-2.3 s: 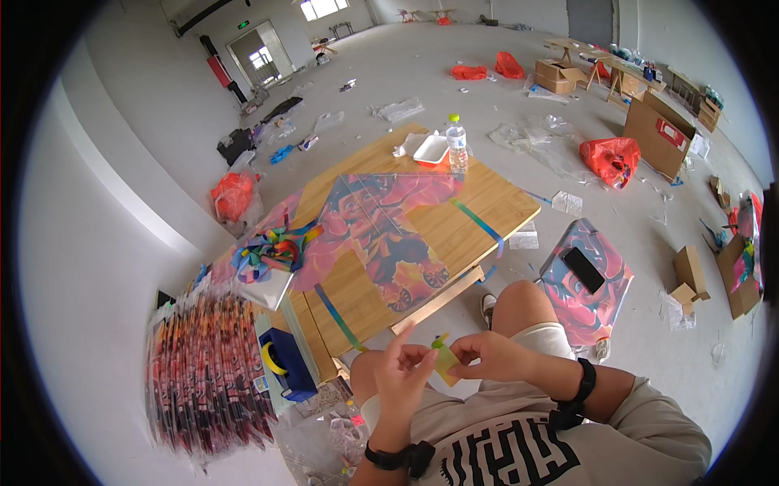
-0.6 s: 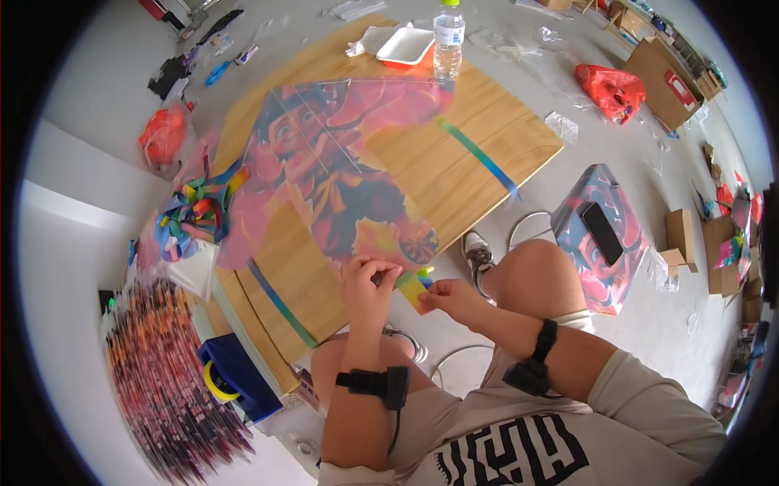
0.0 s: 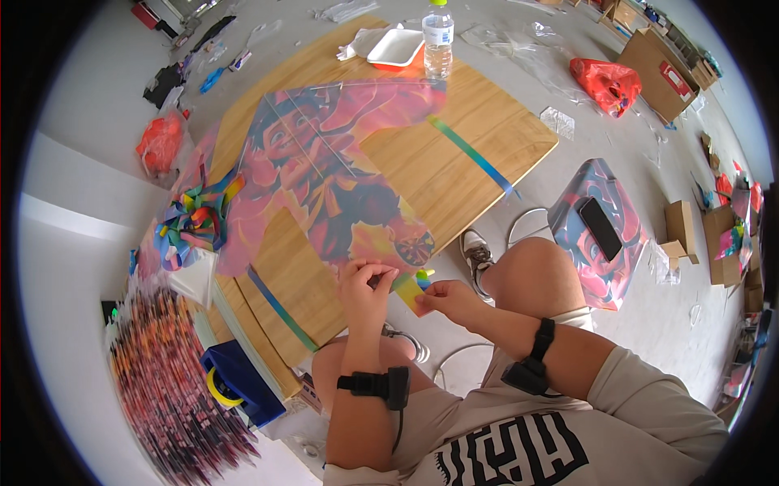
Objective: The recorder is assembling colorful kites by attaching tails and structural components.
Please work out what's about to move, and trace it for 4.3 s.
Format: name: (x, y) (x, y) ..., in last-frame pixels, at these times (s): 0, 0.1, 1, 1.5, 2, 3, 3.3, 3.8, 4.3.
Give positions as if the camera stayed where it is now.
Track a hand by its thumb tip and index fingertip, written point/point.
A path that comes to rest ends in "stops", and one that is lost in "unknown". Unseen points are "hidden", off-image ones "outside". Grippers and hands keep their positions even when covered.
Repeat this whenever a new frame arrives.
rainbow ribbon kite tail: (413, 289) (413, 289) (415, 288) (416, 289) (429, 275) (402, 282) stops
left hand: (394, 273)/(388, 271) (393, 273)/(387, 271) (396, 273)/(388, 274) (380, 269)/(370, 265) (408, 285)/(384, 253) (350, 196)/(321, 181) (352, 198)/(323, 183) (274, 266)/(261, 258) (232, 278)/(235, 275)
right hand: (419, 299)/(421, 305) (418, 298)/(421, 305) (417, 297)/(420, 303) (416, 299)/(418, 303) (418, 299)/(419, 283) (440, 338)/(437, 336) (438, 342)/(437, 338) (436, 339)/(441, 332) (444, 339)/(444, 334)

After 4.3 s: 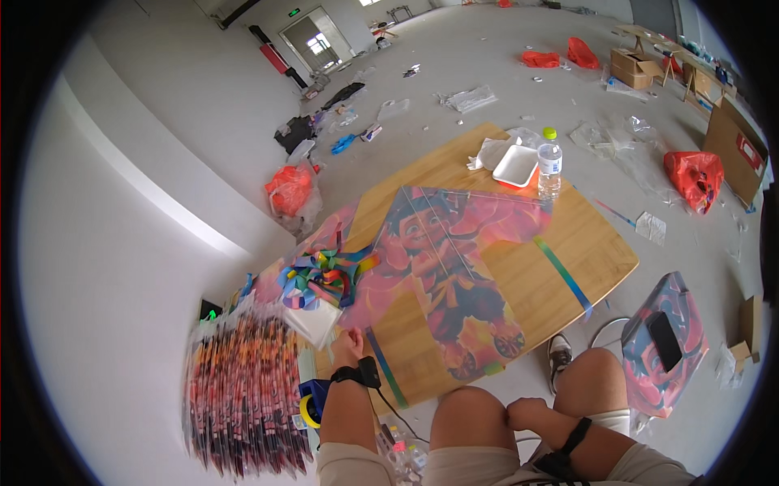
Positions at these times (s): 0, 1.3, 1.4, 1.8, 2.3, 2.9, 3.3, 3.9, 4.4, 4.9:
blue-green ribbon kite tail: (385, 368) (385, 368) (385, 368) (385, 368) (387, 339) (389, 310) (390, 312) (375, 333) (348, 353) (339, 358)
left hand: (346, 328)/(349, 327) (340, 316)/(335, 320) (335, 314)/(330, 319) (340, 304)/(334, 304) (414, 263)/(413, 255) (319, 304)/(316, 299) (372, 331)/(361, 323) (368, 349)/(362, 351) (318, 374)/(314, 368) (297, 384)/(289, 374)
right hand: (512, 423)/(513, 419) (515, 426)/(515, 424) (515, 425)/(515, 424) (517, 426)/(514, 425) (512, 422)/(508, 422) (510, 423)/(505, 422) (509, 422)/(506, 422) (511, 422)/(508, 420) (511, 399)/(515, 387) (494, 380)/(498, 373)

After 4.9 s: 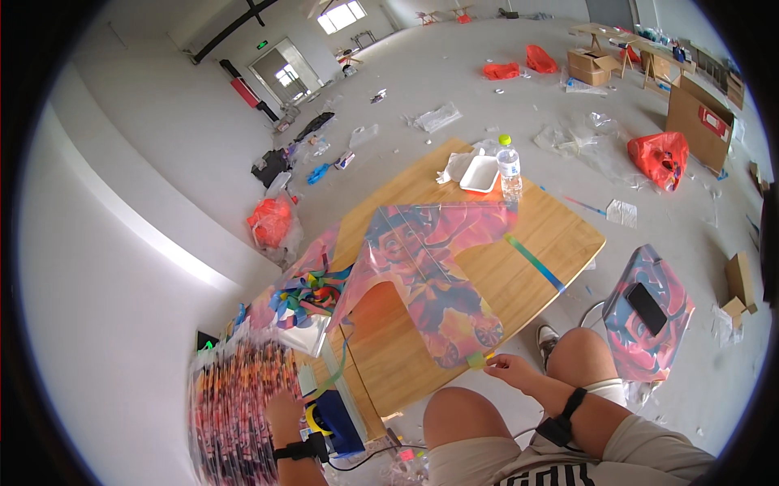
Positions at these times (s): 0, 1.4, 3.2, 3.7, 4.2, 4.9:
rainbow ribbon kite tail: (482, 360) (486, 366) (507, 417) (531, 449) (545, 475) outside
blue-green ribbon kite tail: (333, 374) (362, 344) stops
left hand: (297, 402)/(288, 394) (425, 308)/(410, 288) (482, 398)/(495, 379) (465, 379)/(478, 366) (469, 377)/(478, 367) (506, 452)/(482, 421)
right hand: (485, 373)/(488, 367) (491, 373)/(493, 373) (521, 359)/(502, 377) (574, 458)/(551, 446) outside (571, 415)/(502, 408)

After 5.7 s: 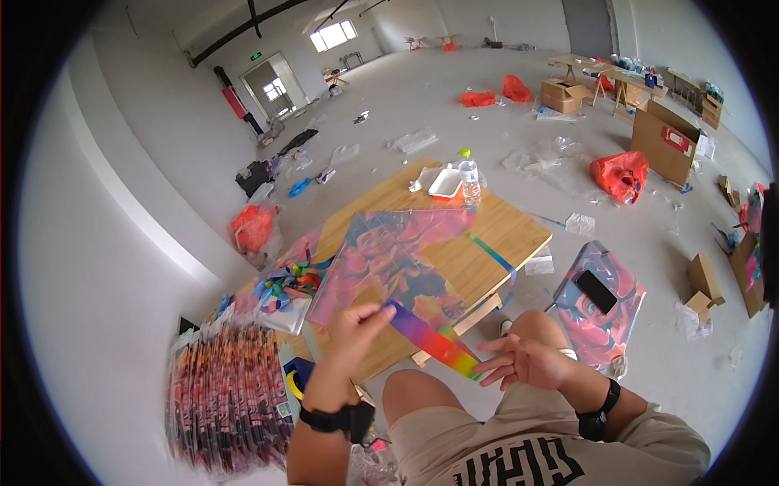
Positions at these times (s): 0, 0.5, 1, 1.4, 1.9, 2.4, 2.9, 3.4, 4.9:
rainbow ribbon kite tail: (438, 345) (385, 280) (359, 246) (372, 234) (378, 239) (370, 231) (364, 250) (376, 238) (391, 244)
left hand: (391, 311)/(390, 317) (320, 193)/(318, 199) (294, 156)/(294, 160) (308, 158)/(310, 163) (285, 174)/(281, 181) (270, 185)/(271, 190) (284, 183)/(285, 181) (315, 171)/(314, 169) (377, 250)/(374, 247)
right hand: (513, 337)/(480, 348) (521, 323)/(512, 332) (461, 343)/(455, 339) (455, 335)/(443, 327) (448, 347)/(435, 336) (450, 341)/(440, 330) (446, 349)/(433, 331) (442, 349)/(433, 330) (444, 340)/(432, 320)

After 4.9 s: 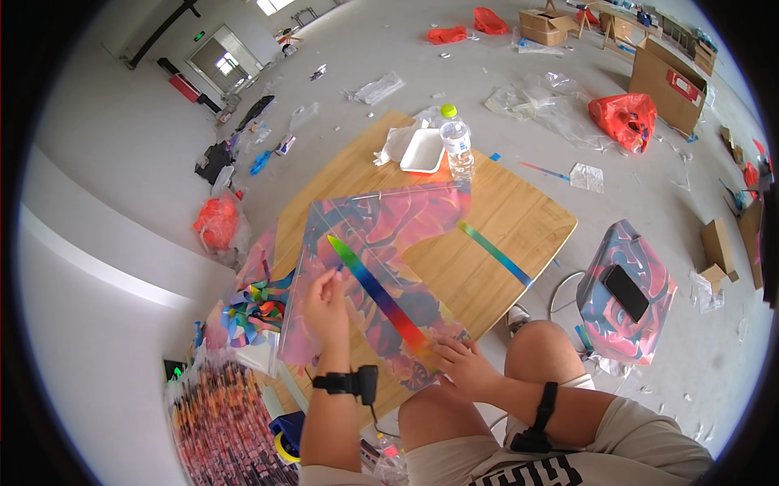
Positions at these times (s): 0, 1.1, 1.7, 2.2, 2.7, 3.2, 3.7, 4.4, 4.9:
rainbow ribbon kite tail: (355, 264) (383, 292) (396, 290) stops
left hand: (337, 277)/(333, 271) (411, 363)/(408, 357) (411, 359)/(409, 353) (410, 359)/(409, 353) (408, 359)/(406, 353) stops
right hand: (444, 377)/(426, 357) (461, 365)/(446, 358) (461, 364)/(450, 361) (462, 365)/(452, 359) (462, 365)/(451, 359) (585, 303)/(576, 289) (642, 296)/(642, 293) (636, 300)/(638, 296) (637, 292)/(640, 295)

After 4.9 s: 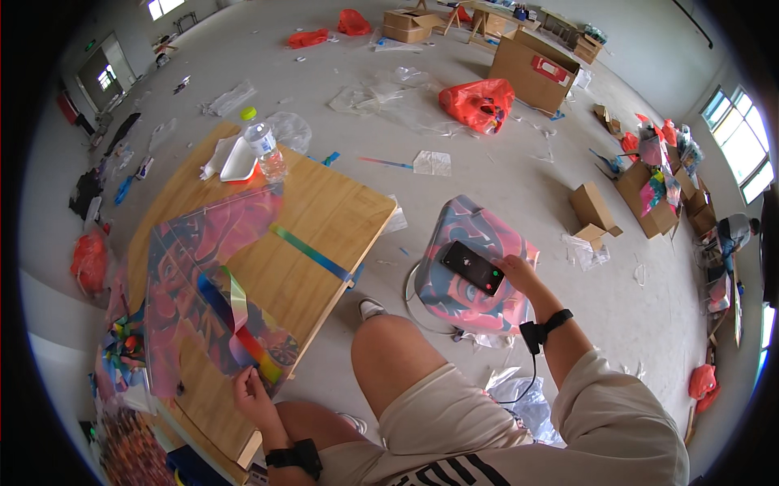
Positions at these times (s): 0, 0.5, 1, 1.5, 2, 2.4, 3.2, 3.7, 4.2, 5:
rainbow ribbon kite tail: (226, 304) (222, 304) (219, 309) (221, 325) stops
black smartphone: (472, 267) (468, 267) (458, 301) (350, 440) outside hidden hidden hidden hidden hidden
left hand: (252, 373)/(250, 369) (253, 372)/(251, 368) (238, 379)/(235, 378) (264, 420)/(285, 386) (281, 447)/(312, 422) outside/(306, 467) (283, 424)/(288, 414) stops
right hand: (493, 264)/(499, 266) (477, 292)/(496, 252) (471, 316)/(485, 262) (392, 411)/(384, 346) (384, 435)/(346, 448) outside unknown

